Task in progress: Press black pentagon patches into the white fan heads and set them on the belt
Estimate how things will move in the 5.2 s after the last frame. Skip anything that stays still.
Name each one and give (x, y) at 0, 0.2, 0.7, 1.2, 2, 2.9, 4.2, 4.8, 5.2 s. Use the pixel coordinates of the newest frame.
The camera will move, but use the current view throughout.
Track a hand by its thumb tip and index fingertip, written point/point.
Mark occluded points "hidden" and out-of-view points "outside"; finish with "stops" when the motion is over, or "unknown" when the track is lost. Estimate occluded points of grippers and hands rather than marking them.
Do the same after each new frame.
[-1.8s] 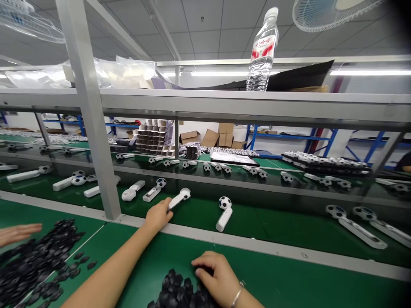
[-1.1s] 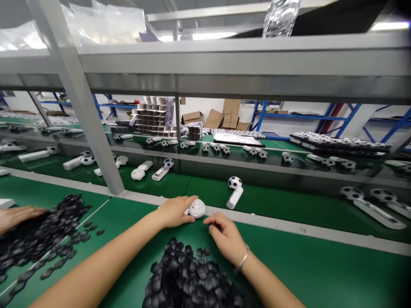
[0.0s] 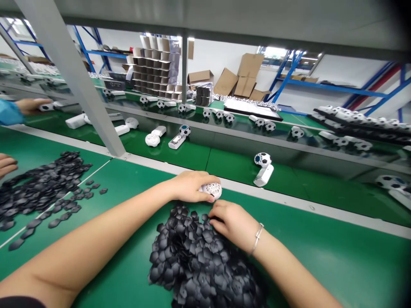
white soccer-ball handheld fan: (207, 189) (194, 186) (194, 184) (195, 187) (207, 186) (205, 186) (211, 192) (207, 195) (216, 194)
left hand: (212, 200)/(221, 183) (200, 201)/(218, 191) (210, 212)/(215, 188) (212, 204)/(215, 193) (199, 213)/(213, 194) (204, 208)/(215, 197) (205, 210)/(217, 195) (206, 213)/(217, 193) (206, 202)/(214, 192)
right hand: (212, 221)/(207, 223) (219, 214)/(209, 214) (214, 199)/(212, 202) (217, 201)/(214, 203) (215, 207)/(207, 206) (213, 221)/(205, 221) (221, 225)/(216, 228) (213, 204)/(209, 207) (219, 215)/(215, 216)

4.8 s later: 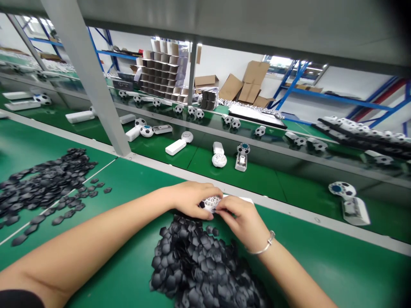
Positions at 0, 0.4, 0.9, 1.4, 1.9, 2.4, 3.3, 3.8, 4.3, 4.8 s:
white soccer-ball handheld fan: (220, 203) (229, 202) (242, 154) stops
white soccer-ball handheld fan: (179, 144) (179, 144) (202, 140) (188, 162) (223, 196) (217, 198) (220, 198) (215, 194) stops
left hand: (212, 219)/(223, 199) (212, 208)/(220, 198) (205, 145)/(199, 141) (180, 169)/(188, 151) (206, 203)/(222, 182) (221, 215)/(220, 194) (213, 216)/(228, 199) (223, 218)/(228, 203) (221, 213)/(226, 200) (220, 213)/(224, 195)
right hand: (219, 210)/(215, 213) (225, 222)/(221, 223) (224, 230)/(218, 232) (229, 212)/(221, 209) (225, 204)/(224, 204) (223, 207)/(217, 208) (227, 208)/(220, 210) (227, 221)/(227, 225) (214, 234)/(212, 238) (221, 236)/(219, 241)

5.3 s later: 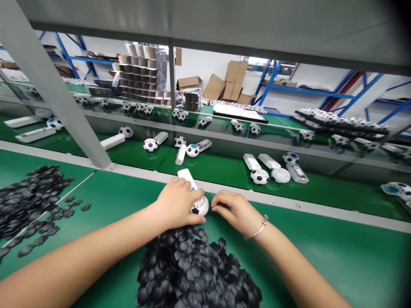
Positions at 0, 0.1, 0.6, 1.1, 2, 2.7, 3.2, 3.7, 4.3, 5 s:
white soccer-ball handheld fan: (194, 192) (196, 196) (201, 193) (207, 196) (206, 202) (176, 150) (213, 162) stops
white soccer-ball handheld fan: (198, 148) (198, 148) (198, 148) (198, 148) (198, 148) (198, 148) (198, 148) (198, 148) (198, 148) (256, 178)
white soccer-ball handheld fan: (116, 139) (116, 139) (116, 139) (116, 139) (116, 139) (116, 139) (116, 139) (172, 143) (198, 153) (198, 153)
white soccer-ball handheld fan: (181, 151) (181, 151) (181, 151) (181, 151) (181, 151) (181, 151) (233, 154) (264, 165) stops
left hand: (202, 219)/(201, 195) (198, 223)/(202, 202) (206, 222)/(205, 208) (193, 214)/(208, 201) (202, 219)/(209, 205) (176, 153)/(168, 146) (226, 168)/(225, 157) (165, 149)/(157, 139) (224, 159)/(223, 145) (242, 182)/(241, 166)
right hand: (214, 207)/(213, 211) (213, 209)/(210, 212) (208, 214)/(209, 217) (195, 232)/(194, 236) (206, 213)/(207, 216) (203, 239)/(203, 244) (201, 241)/(197, 244) (206, 236)/(202, 239) (203, 226)/(199, 224) (199, 240)/(197, 237)

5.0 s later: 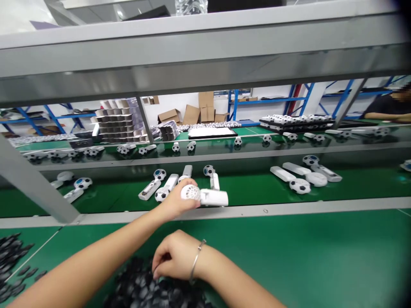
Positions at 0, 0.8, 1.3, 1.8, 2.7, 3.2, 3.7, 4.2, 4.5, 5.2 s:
white soccer-ball handheld fan: (204, 197) (190, 226) (191, 228) (177, 223) (168, 227) (153, 230) (149, 236) (143, 234) (142, 234) (138, 240)
left hand: (198, 203)/(198, 187) (166, 248)/(175, 225) (168, 242)/(175, 226) (157, 252)/(172, 228) (160, 254)/(171, 233) (160, 261)/(165, 227) (162, 260)/(172, 230) (166, 250)/(173, 229) (166, 246)/(173, 225) (166, 262)/(170, 227)
right hand: (155, 279)/(153, 276) (170, 236)/(167, 240) (183, 255)/(176, 264) (178, 259)/(175, 267) (177, 257)/(168, 265) (174, 264)/(165, 269) (168, 246)/(164, 250) (188, 263)/(181, 270) (195, 272)/(187, 276) (165, 246)/(156, 243)

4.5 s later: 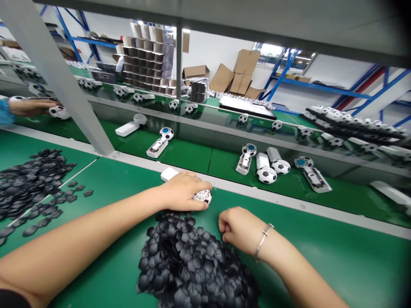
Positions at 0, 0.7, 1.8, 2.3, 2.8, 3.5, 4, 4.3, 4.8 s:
white soccer-ball handheld fan: (192, 190) (192, 196) (198, 196) (186, 141) (198, 152) stops
white soccer-ball handheld fan: (131, 125) (131, 125) (131, 125) (131, 125) (184, 121) (224, 194) (213, 201) (201, 202) (202, 197)
left hand: (207, 206)/(212, 190) (207, 221)/(208, 190) (201, 213)/(205, 187) (192, 146)/(182, 135) (183, 137)/(175, 127) (183, 195)/(201, 177) (212, 210)/(220, 185) (214, 208)/(220, 186) (215, 205)/(218, 185)
right hand: (231, 237)/(225, 238) (212, 208)/(205, 203) (223, 229)/(223, 224) unknown

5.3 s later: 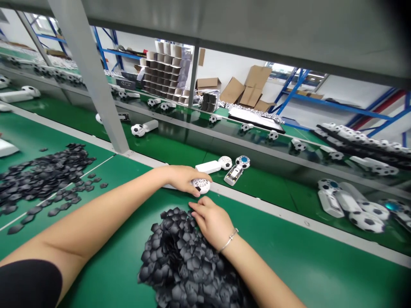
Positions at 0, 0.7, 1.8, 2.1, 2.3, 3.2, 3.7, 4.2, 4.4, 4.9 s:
white soccer-ball handheld fan: (193, 185) (196, 186) (197, 185) (199, 185) (200, 184) (207, 187) (210, 186) (216, 198) (217, 198) (222, 172)
left hand: (198, 196)/(211, 182) (200, 197)/(213, 184) (205, 203)/(214, 194) (207, 205)/(203, 187) (199, 208)/(205, 192) (206, 218)/(210, 197) (202, 204)/(213, 193) (200, 212)/(217, 199) (206, 215)/(218, 200) (213, 178)/(216, 168)
right hand: (196, 212)/(189, 205) (188, 218)/(187, 219) (197, 222)/(189, 219) (195, 225)/(192, 226) (206, 212)/(198, 213) (208, 205)/(207, 207) (202, 225)/(194, 224) (214, 205)/(211, 208) (213, 206)/(212, 209) (210, 211)/(210, 214)

